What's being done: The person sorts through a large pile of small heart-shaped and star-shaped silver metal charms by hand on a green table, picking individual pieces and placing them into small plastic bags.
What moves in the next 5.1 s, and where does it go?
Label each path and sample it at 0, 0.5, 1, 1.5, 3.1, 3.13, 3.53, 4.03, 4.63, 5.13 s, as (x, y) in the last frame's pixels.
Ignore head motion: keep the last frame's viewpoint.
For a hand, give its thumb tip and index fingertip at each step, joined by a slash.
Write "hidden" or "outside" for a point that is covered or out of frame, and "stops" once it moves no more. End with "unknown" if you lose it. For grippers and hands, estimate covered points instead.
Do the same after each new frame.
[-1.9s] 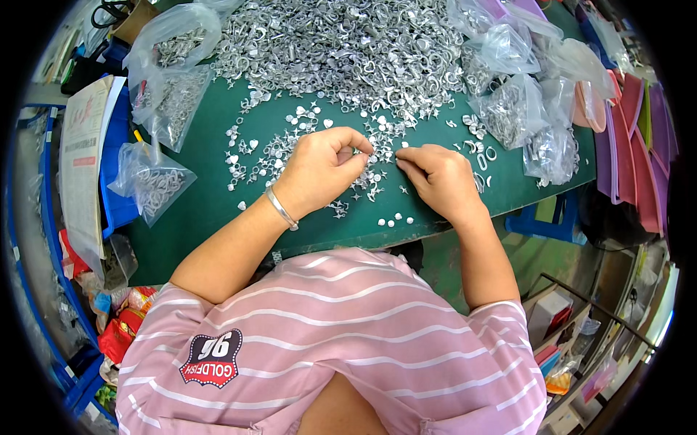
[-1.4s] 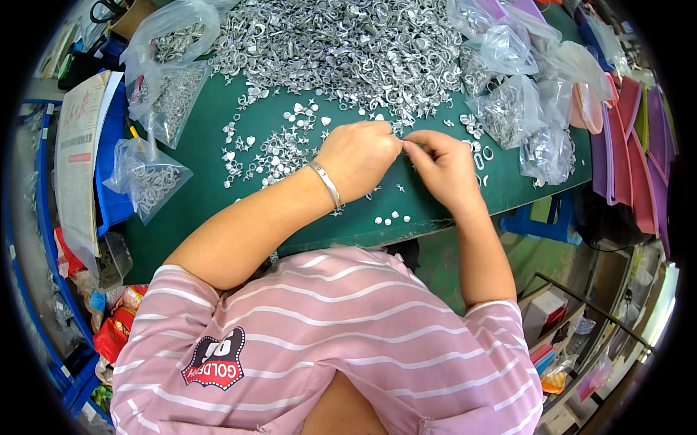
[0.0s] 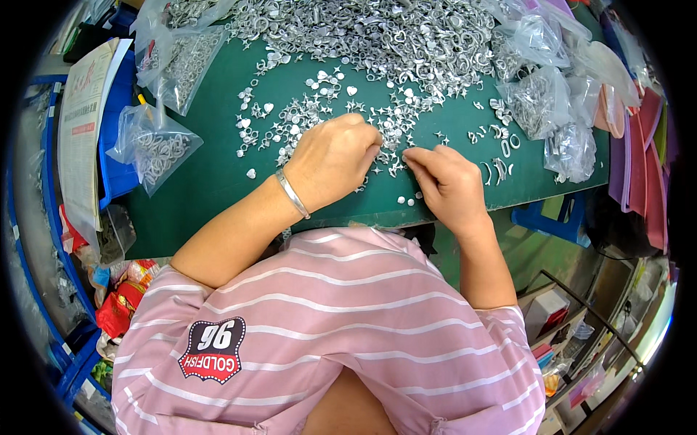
handful of small silver charms: hidden hidden hidden (338, 142) hidden hidden hidden (324, 138) hidden hidden
handful of small silver charms: hidden (452, 170) hidden hidden hidden hidden hidden (443, 126) hidden hidden
left hand: (374, 145)/(375, 140) (372, 155)/(373, 149) (364, 151)/(364, 149) (370, 143)/(370, 141) (368, 147)/(372, 141) (368, 148)/(372, 142) (358, 144)/(362, 136) (358, 133)/(357, 129) (306, 174)/(312, 189) unknown
right hand: (414, 161)/(414, 154) (437, 150)/(435, 153) (399, 148)/(399, 144) (395, 150)/(397, 146) (400, 148)/(399, 142) (402, 147)/(400, 140) (402, 152)/(400, 146) (433, 99)/(428, 103) (358, 78)/(360, 76) (376, 74)/(375, 80)

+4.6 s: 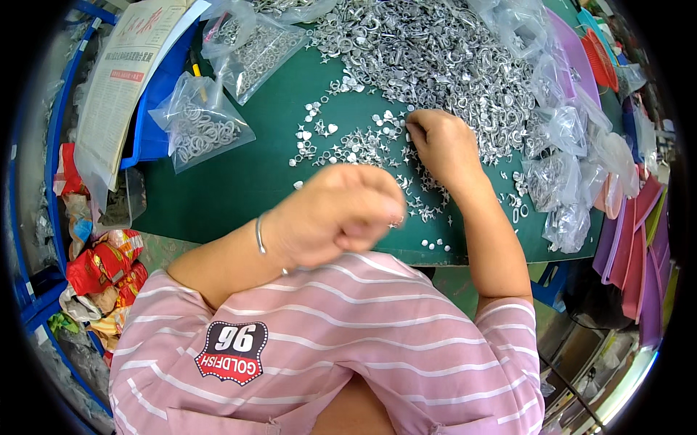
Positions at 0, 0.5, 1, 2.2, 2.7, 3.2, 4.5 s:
left hand: (383, 208)/(382, 221) outside outside (354, 133)/(356, 132) (370, 116)/(372, 109) (357, 125)/(358, 121) (324, 120)/(333, 119)
right hand: (412, 124)/(413, 122) (431, 127)/(428, 131) (402, 124)/(402, 119) (397, 132)/(397, 126) (397, 132)/(396, 127) (417, 120)/(415, 114) (425, 112)/(418, 112)

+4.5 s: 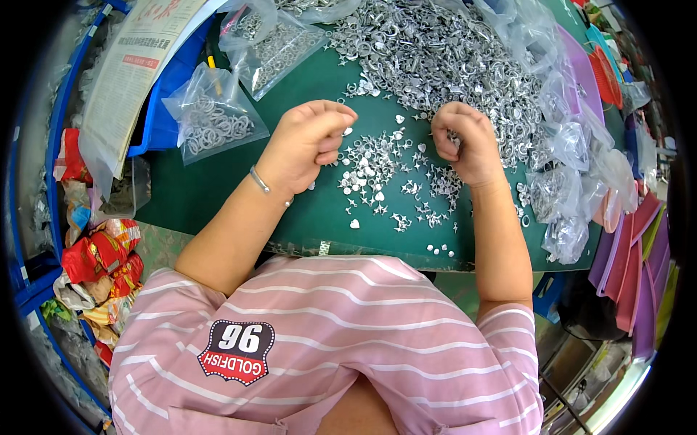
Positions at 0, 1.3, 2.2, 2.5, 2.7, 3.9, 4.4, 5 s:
handful of small silver charms: (453, 137) (453, 144) (488, 249) (499, 225) (485, 216) hidden hidden hidden
small round silver charm: hidden (420, 147) (443, 252) stops
left hand: (341, 121)/(350, 121) (363, 130)/(363, 126) (367, 139)/(365, 134) (366, 138)/(367, 134) (366, 143)/(366, 137) (297, 196)/(303, 190) (324, 207)/(326, 205) (318, 174)/(327, 178)
right hand: (439, 121)/(432, 121) (428, 147)/(429, 145) (471, 236)/(471, 232) (480, 210)/(481, 207) (467, 202)/(468, 198) (407, 144)/(405, 139) (418, 149)/(417, 141) (404, 151)/(404, 145)

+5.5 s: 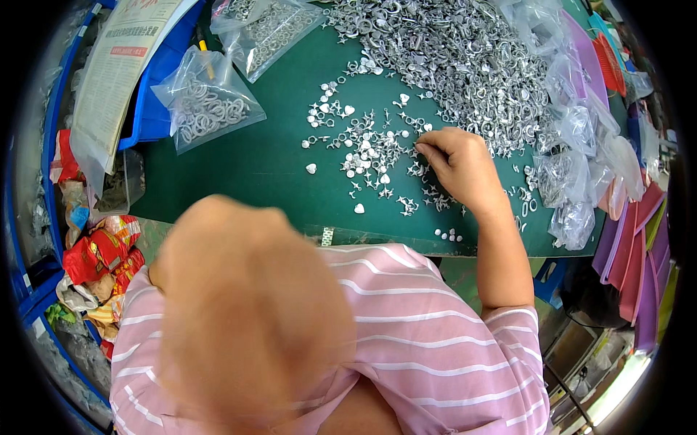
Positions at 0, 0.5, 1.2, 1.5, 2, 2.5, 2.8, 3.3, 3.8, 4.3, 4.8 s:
right hand: (421, 147)/(422, 142) (432, 133)/(430, 132) (397, 136)/(392, 131) (399, 130)/(394, 126) (419, 125)/(416, 119) (403, 129)/(402, 126) (449, 112)/(445, 123) (381, 145)/(381, 138) (411, 132)/(410, 126) (406, 127)/(406, 124) (416, 123)/(413, 118)

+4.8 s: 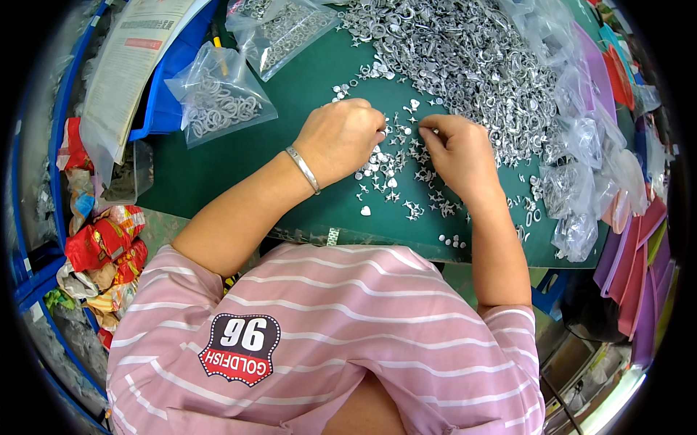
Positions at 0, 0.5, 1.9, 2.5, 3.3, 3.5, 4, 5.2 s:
handful of small silver charms: hidden (349, 145) hidden (327, 156) (334, 152) (336, 151) (328, 145) hidden
handful of small silver charms: hidden (462, 156) hidden (433, 151) (429, 153) hidden hidden hidden
left hand: (377, 136)/(377, 130) (365, 120)/(375, 124) (354, 153)/(354, 148) (336, 135)/(346, 136) (356, 158)/(356, 153) (354, 157)/(353, 154) (352, 152)/(351, 149) (321, 180)/(323, 173)
right hand: (426, 130)/(424, 125) (452, 139)/(456, 135) (398, 154)/(398, 151) (406, 156)/(409, 157) (405, 161)/(401, 161) (387, 161)/(386, 154) (384, 159)/(388, 158) (406, 186)/(405, 182)

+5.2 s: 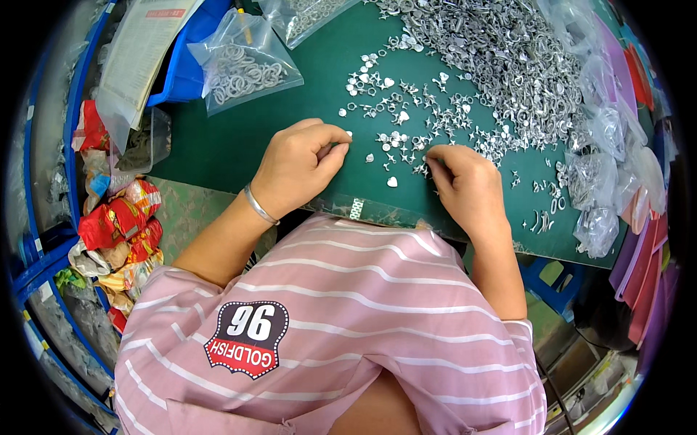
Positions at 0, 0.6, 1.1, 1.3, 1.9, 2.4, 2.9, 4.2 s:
left hand: (345, 149)/(347, 141) (353, 163)/(357, 157) (367, 168)/(369, 163) (368, 158)/(367, 158) (390, 130)/(392, 124) (388, 132)/(388, 128) (376, 123)/(379, 119) (373, 141)/(376, 135)
right hand: (433, 159)/(432, 156) (409, 139)/(411, 137) (431, 143)/(430, 138) (423, 141)/(423, 136) (450, 143)/(444, 142) (421, 140)/(419, 139) (405, 138)/(406, 137) (415, 141)/(415, 136)

